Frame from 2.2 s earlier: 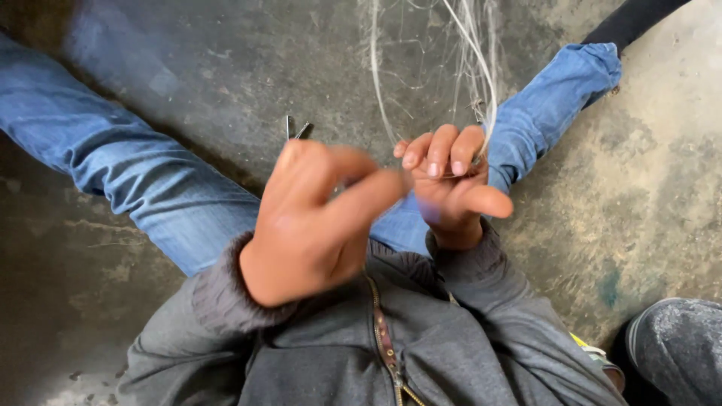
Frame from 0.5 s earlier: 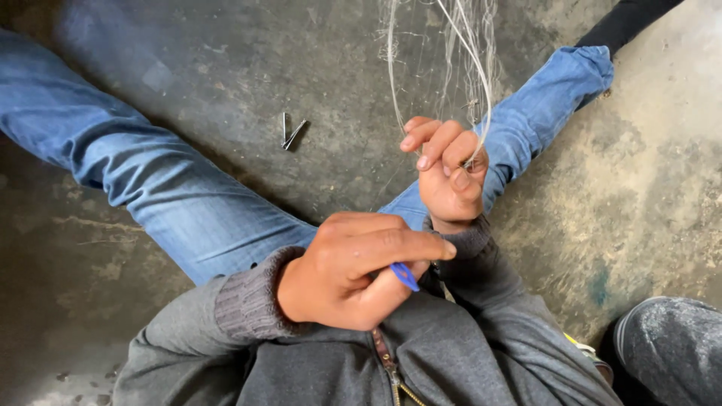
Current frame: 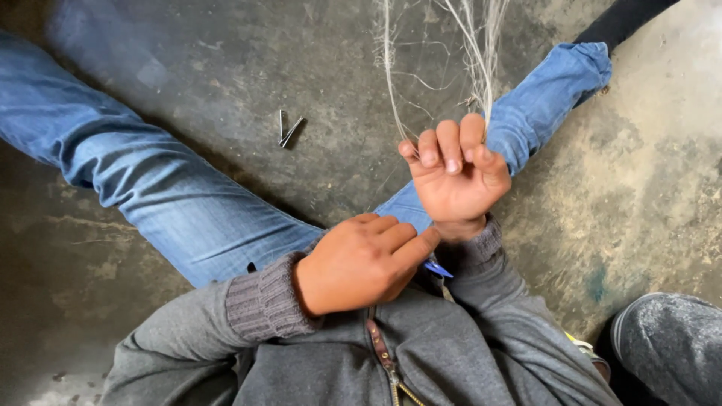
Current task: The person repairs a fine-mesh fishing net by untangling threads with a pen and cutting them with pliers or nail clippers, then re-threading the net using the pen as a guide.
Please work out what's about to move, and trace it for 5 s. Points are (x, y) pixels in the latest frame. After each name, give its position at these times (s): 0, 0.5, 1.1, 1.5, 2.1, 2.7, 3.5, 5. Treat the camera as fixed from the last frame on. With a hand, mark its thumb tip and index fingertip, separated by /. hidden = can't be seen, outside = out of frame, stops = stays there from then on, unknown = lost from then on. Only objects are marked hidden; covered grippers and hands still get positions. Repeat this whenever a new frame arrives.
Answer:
blue pen-like netting needle: (433, 266) (438, 268) (449, 185) (424, 143) (469, 164) (166, 49) (350, 243) (455, 192)
white fine-mesh fishing net: (472, 68) (469, 67) (481, 70) (475, 67) (447, 65) (466, 67) (474, 65) (452, 68)
left hand: (418, 254)/(434, 237) (422, 256)/(451, 235) (436, 198)/(448, 172) (400, 143)/(417, 131) (446, 147)/(456, 140) (212, 80)/(231, 63) (328, 233)/(358, 222) (432, 172)/(452, 170)
right hand: (482, 153)/(473, 161) (474, 158)/(461, 143) (482, 144)/(465, 146) (483, 152)/(458, 158) (447, 162)/(428, 173) (457, 152)/(448, 151) (475, 151)/(472, 146) (436, 156)/(419, 163)

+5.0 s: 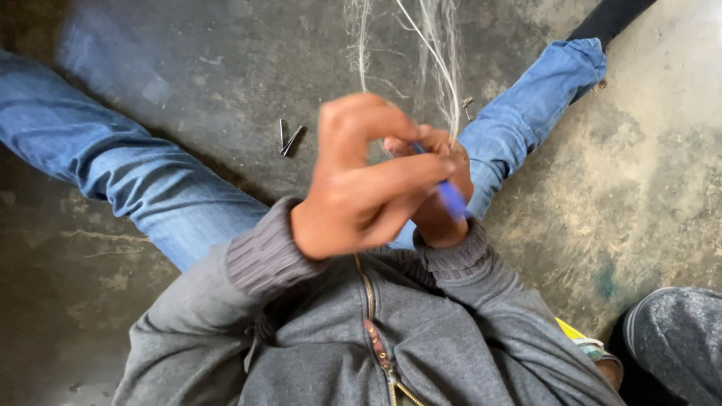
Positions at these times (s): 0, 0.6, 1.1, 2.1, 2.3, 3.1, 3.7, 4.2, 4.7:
blue pen-like netting needle: (442, 186) (354, 227) (356, 116) (331, 119) (343, 122) (335, 121) (390, 149) (438, 208) (361, 325)
white fine-mesh fishing net: (440, 68) (450, 67) (445, 45) (455, 52) (461, 55) (463, 64) (453, 64) (449, 53) (466, 48)
left hand: (419, 167)/(438, 165) (326, 219)/(349, 211) (379, 131)/(386, 128) (358, 131)/(364, 133) (369, 137)/(375, 139) (355, 131)/(364, 126) (378, 160)/(378, 146) (438, 204)/(447, 203) (375, 313)/(394, 290)
right hand: (429, 154)/(413, 161) (432, 135)/(414, 132) (460, 115)/(433, 118) (470, 107)/(449, 124) (479, 112)/(457, 136) (479, 126)/(451, 136) (467, 142)/(440, 152) (455, 150)/(432, 164) (425, 154)/(454, 156)

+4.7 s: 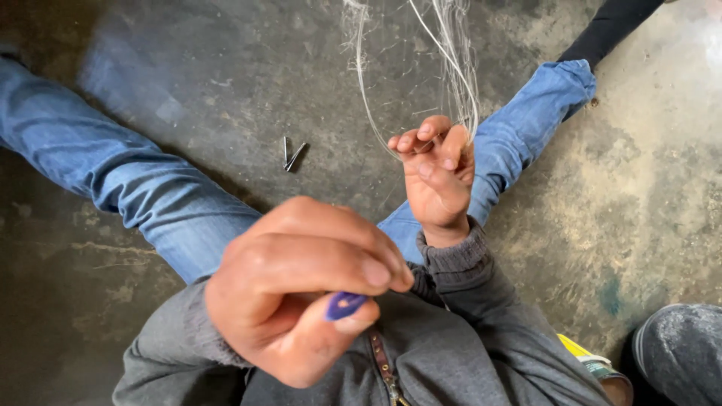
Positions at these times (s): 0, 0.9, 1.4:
blue pen-like netting needle: (346, 303) (412, 188) (406, 190)
white fine-mesh fishing net: (453, 70) (479, 79) (486, 78)
left hand: (359, 293)/(377, 273) (417, 199)/(428, 188) (396, 189)/(398, 188)
right hand: (418, 167)/(446, 168) (474, 181)/(485, 175) (477, 151)/(490, 161)

